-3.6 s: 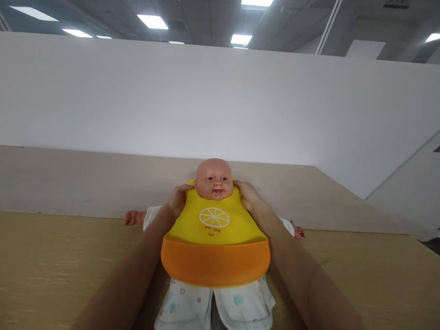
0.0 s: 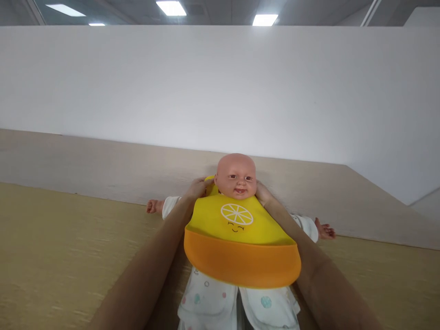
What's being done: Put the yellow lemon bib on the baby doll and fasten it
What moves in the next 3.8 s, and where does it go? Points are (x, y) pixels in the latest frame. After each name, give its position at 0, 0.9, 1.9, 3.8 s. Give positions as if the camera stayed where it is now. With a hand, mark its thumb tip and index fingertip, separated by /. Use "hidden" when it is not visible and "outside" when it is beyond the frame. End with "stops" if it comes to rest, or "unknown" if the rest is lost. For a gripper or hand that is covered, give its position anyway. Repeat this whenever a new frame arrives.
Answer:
baby doll in white pajamas: (238, 291) (239, 292) (242, 296) (245, 298)

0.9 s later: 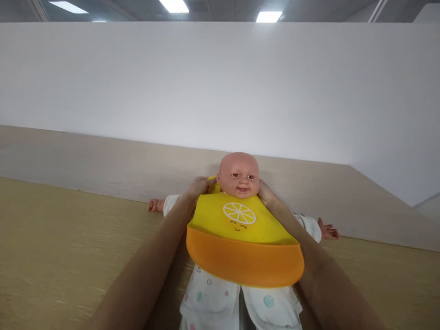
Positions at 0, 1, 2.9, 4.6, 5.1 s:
baby doll in white pajamas: (241, 291) (237, 290) (237, 291) (231, 288) (237, 291)
left hand: (222, 180)/(216, 185) (217, 176)/(219, 181) (217, 174)/(218, 181) (217, 177)/(213, 180) (218, 180)/(221, 174)

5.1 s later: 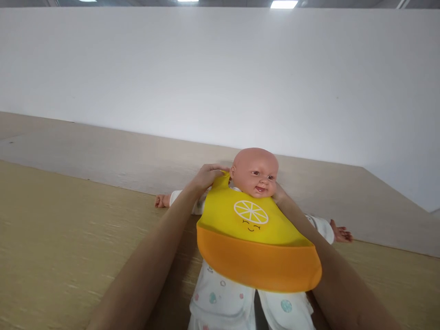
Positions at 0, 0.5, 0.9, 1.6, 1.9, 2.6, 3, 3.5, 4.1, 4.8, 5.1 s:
yellow lemon bib: (252, 226) (248, 226) (243, 226) (242, 221) (243, 219) (241, 217) (240, 215) (244, 204) stops
baby doll in white pajamas: (254, 293) (262, 292) (265, 293) (256, 287) (253, 284) (257, 277) stops
left hand: (226, 176)/(230, 170) (232, 177)/(232, 176) (231, 175)/(231, 173) (222, 178)/(226, 180) (222, 178)/(223, 183) (222, 181)/(223, 179) (226, 185)/(225, 185) (225, 184)/(223, 179) (219, 190)/(218, 183) (191, 211)/(201, 200) (179, 201)/(180, 193)

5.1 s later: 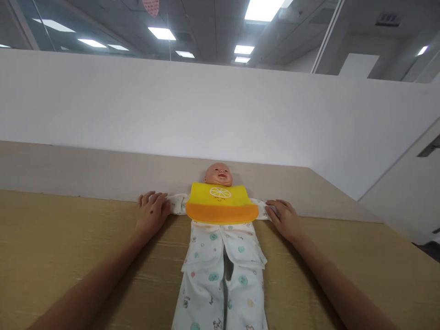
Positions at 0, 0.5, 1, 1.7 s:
left hand: (169, 203)/(169, 197) (170, 201)/(171, 202) (171, 204)/(172, 200) (196, 173)/(200, 180)
right hand: (269, 211)/(267, 206) (272, 207)/(270, 207) (273, 208)/(269, 207) (237, 180)/(233, 184)

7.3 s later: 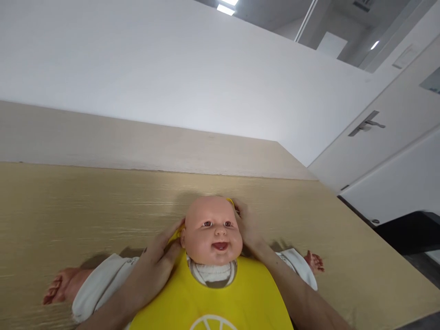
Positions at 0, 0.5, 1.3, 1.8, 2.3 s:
yellow lemon bib: (214, 313) (213, 311) (183, 308) (273, 319) (341, 198)
left hand: (177, 240)/(183, 220) (178, 236)/(178, 217) (166, 264)/(167, 227) (153, 229)/(159, 216) (162, 243)/(172, 241)
right hand: (226, 204)/(226, 214) (238, 195)/(247, 191) (158, 271)/(177, 242) (349, 207)/(353, 202) outside

